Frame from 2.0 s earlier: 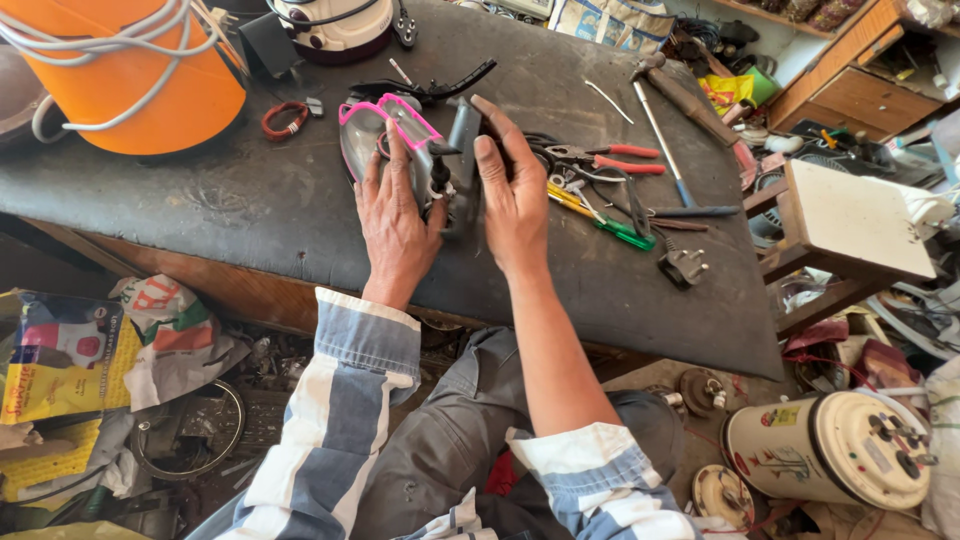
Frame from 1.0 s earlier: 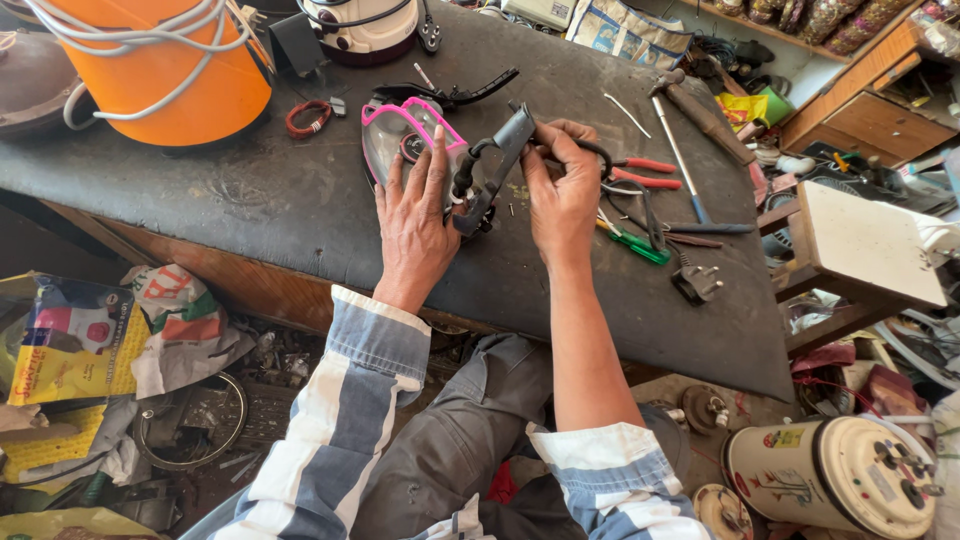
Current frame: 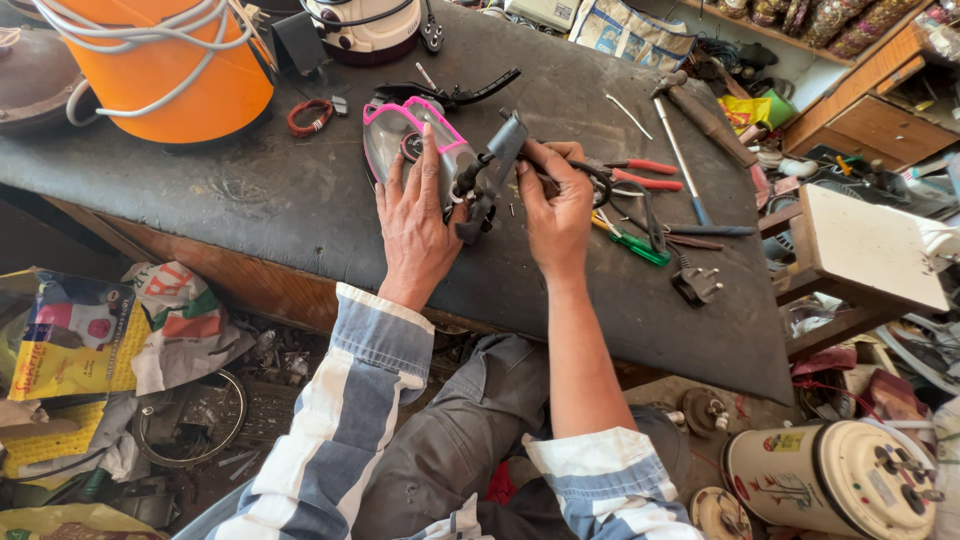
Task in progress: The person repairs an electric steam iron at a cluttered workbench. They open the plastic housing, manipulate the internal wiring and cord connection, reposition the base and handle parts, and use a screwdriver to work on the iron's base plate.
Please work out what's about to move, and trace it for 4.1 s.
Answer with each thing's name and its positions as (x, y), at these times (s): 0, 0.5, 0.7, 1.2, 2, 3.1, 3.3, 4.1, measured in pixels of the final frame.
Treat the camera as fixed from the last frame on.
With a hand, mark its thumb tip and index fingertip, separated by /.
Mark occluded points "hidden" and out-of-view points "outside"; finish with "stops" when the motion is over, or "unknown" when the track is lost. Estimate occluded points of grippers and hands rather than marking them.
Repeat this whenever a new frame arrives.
black plastic iron rear cover: (492, 177) (482, 185) (481, 180) (477, 174) (473, 183) (467, 191) (467, 193) (457, 205)
dark grey power cord: (594, 174) (593, 165) (584, 162) (592, 144) (576, 169) (550, 149) (550, 152) (557, 195)
left hand: (465, 204)/(424, 129) (477, 204)/(424, 131) (480, 198)/(425, 126) (478, 202)/(429, 129) (471, 198)/(432, 120) (463, 199)/(419, 133) (461, 205)/(421, 135) (437, 218)/(399, 147)
right hand: (521, 163)/(516, 141) (511, 150)/(511, 132) (508, 146)/(505, 123) (503, 142)/(505, 131) (476, 165)/(514, 114) (459, 178)/(499, 124) (462, 180)/(498, 129) (443, 198)/(478, 139)

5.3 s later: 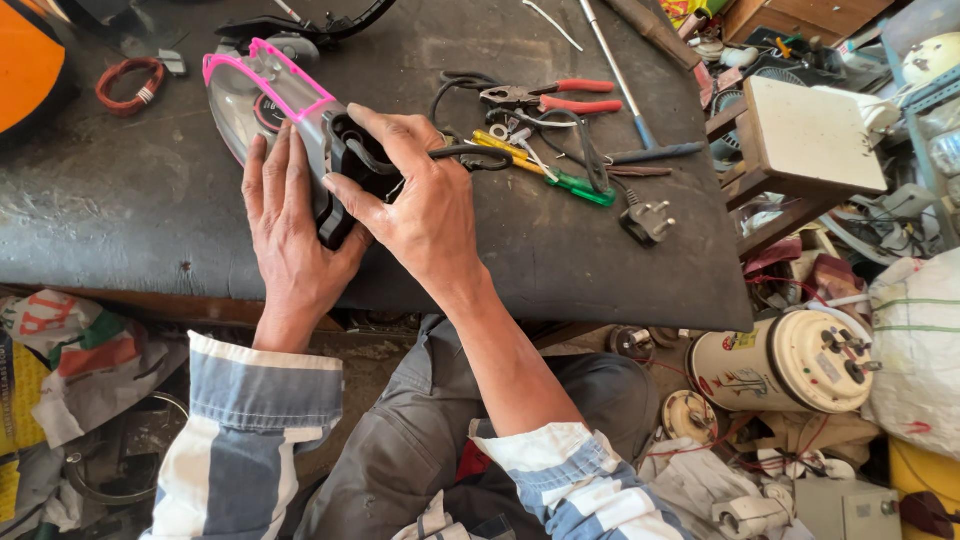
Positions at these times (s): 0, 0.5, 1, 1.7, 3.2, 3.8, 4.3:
black plastic iron rear cover: (355, 174) (354, 168) (360, 162) (358, 177) (356, 184) (360, 176) (378, 178)
dark grey power cord: (483, 153) (481, 150) (484, 143) (490, 112) (463, 159) (458, 169) (409, 142)
left hand: (362, 211)/(292, 125) (365, 209)/(314, 131) (379, 201)/(312, 126) (389, 222)/(308, 125) (376, 230)/(310, 137) (383, 199)/(316, 140) (387, 202)/(322, 144)
right hand: (329, 183)/(356, 107) (326, 182)/(356, 112) (332, 166)/(361, 133) (348, 157)/(347, 96) (334, 178)/(348, 119) (351, 180)/(361, 99) (454, 159)/(456, 145)

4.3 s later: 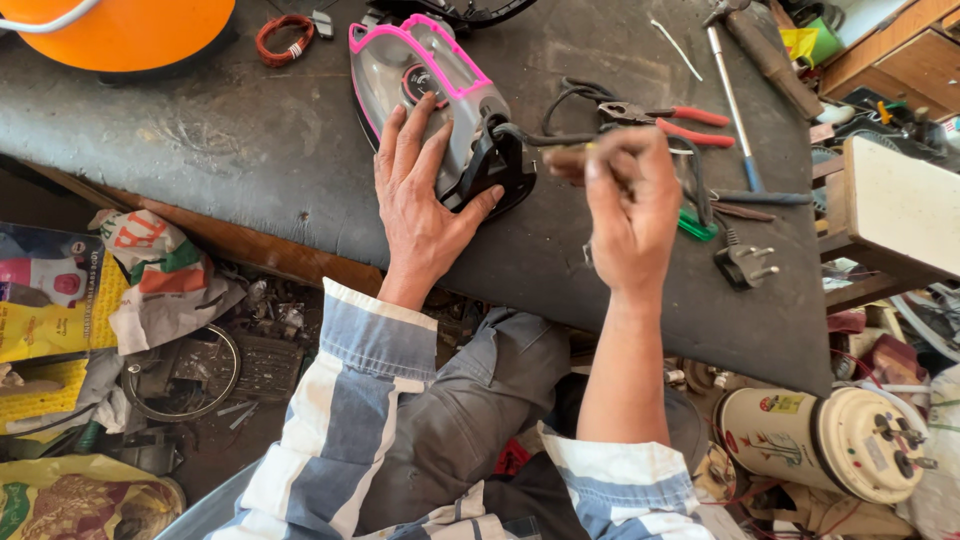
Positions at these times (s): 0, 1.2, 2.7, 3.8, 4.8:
grey and pink steam iron: (432, 93) (420, 81) outside (385, 495) (385, 474)
black plastic iron rear cover: (495, 168) (482, 146) (420, 487) (390, 415) (385, 405)
dark grey power cord: (552, 139) (572, 108) (501, 420) (493, 336) (474, 322)
left hand: (497, 193)/(452, 125) (488, 160)/(372, 25) outside/(375, 371) (351, 452)/(362, 341) (340, 432)/(353, 343)
right hand: (592, 164)/(599, 151) (495, 233)/(525, 110) outside/(520, 433) (407, 491)/(453, 385) (410, 465)/(433, 392)

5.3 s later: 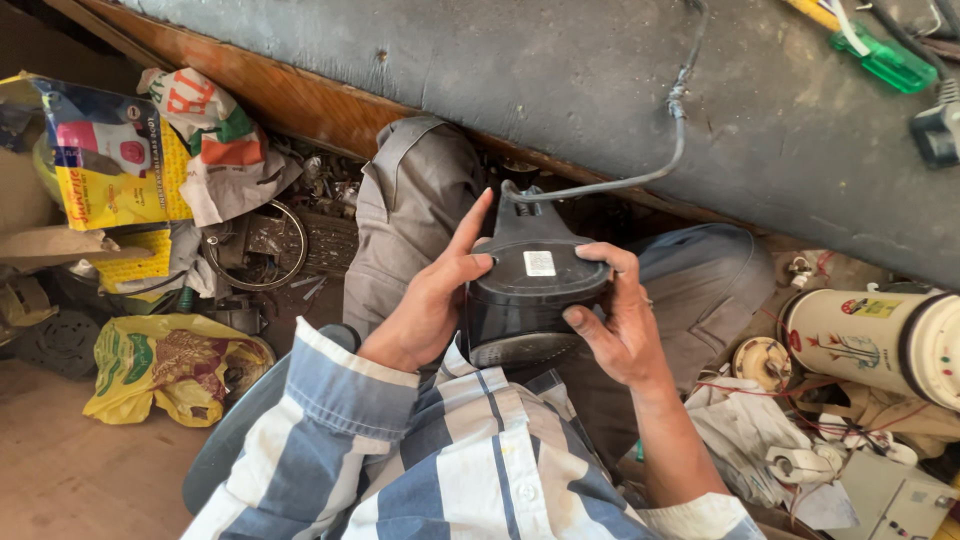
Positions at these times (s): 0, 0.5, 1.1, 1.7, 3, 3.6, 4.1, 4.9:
grey and pink steam iron: (522, 321) (524, 333) (568, 283) (583, 303) (532, 304) (554, 339) (559, 356) (557, 352)
black plastic iron rear cover: (537, 258) (549, 276) (612, 311) (649, 294) (587, 328) (606, 406) (583, 433) (578, 432)
dark grey power cord: (630, 181) (650, 192) (708, 228) (736, 238) (697, 234) (712, 252) (717, 253) (707, 268)
left hand: (483, 259)/(493, 195) (512, 274)/(503, 203) (604, 369)/(556, 215) (622, 382)/(603, 250) (573, 367)/(528, 241) (593, 416)/(549, 268) (563, 447)/(561, 285) (579, 434)/(563, 282)
right hand: (568, 314)/(585, 250) (561, 339)/(588, 267) (632, 375)/(650, 283) (632, 370)/(652, 293) (603, 380)/(610, 295) (634, 349)/(651, 279) (639, 316)/(611, 323) (627, 388)/(581, 345)

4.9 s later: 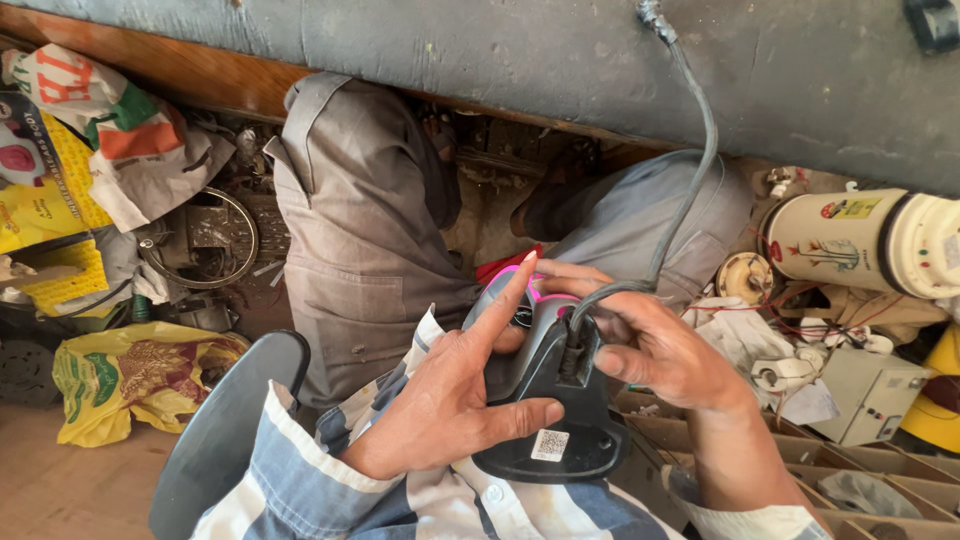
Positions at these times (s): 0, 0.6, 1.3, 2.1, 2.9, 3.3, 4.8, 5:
grey and pink steam iron: (525, 327) (517, 325) (497, 292) (489, 283) (461, 292) (453, 324) (436, 290) (443, 296)
black plastic iron rear cover: (557, 413) (544, 408) (522, 384) (505, 366) (465, 297) (448, 272) (382, 334) (386, 348)
dark grey power cord: (684, 210) (668, 220) (660, 197) (639, 196) (603, 167) (580, 151) (510, 146) (518, 152)
left hand: (557, 416)/(522, 247) (541, 407)/(502, 247) (520, 379)/(476, 232) (498, 356)/(457, 226) (448, 271)/(432, 188) (429, 241)/(427, 179) (373, 314)/(374, 229) (376, 331)/(385, 230)
right hand: (604, 359)/(553, 311) (589, 377)/(553, 291) (561, 382)/(554, 279) (571, 378)/(542, 284) (502, 374)/(507, 308) (495, 345)/(491, 275) (423, 366)/(429, 278) (421, 406)/(436, 284)

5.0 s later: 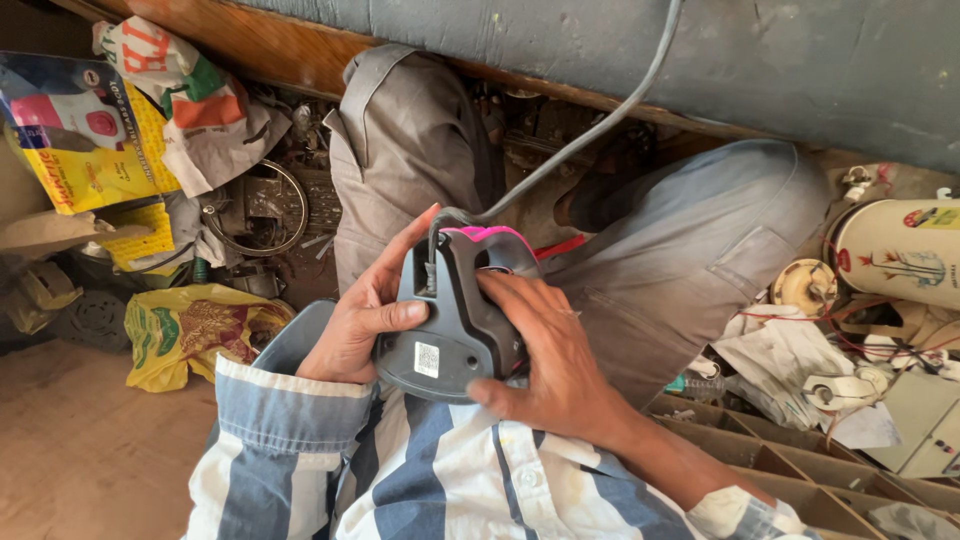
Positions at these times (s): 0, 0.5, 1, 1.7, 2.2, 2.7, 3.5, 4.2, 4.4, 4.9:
grey and pink steam iron: (492, 285) (506, 333) (509, 331) (506, 329) (492, 294) (518, 300) (465, 271) (520, 291) (523, 292) (528, 291)
black plastic iron rear cover: (432, 333) (435, 353) (435, 356) (470, 366) (511, 379) (523, 386) (512, 366) (558, 366) (561, 366) (566, 367)
dark grey power cord: (585, 138) (596, 146) (606, 146) (620, 165) (668, 210) (667, 205) (639, 163) (683, 224) stops
left hand: (424, 315)/(436, 213) (431, 333)/(450, 226) (433, 337)/(462, 226) (478, 346)/(479, 219) (527, 363)/(494, 215) (541, 376)/(512, 229) (536, 381)/(460, 200) (569, 385)/(522, 233) (569, 386)/(529, 233) (577, 391)/(542, 238)
right hand: (465, 395)/(485, 271) (488, 305)/(462, 229) (488, 321)/(460, 265) (494, 321)/(469, 281) (529, 311)/(516, 276) (561, 261)/(556, 262) (528, 356)/(540, 302) (588, 347)/(618, 326) (598, 361)/(588, 347) (587, 350)/(588, 328)

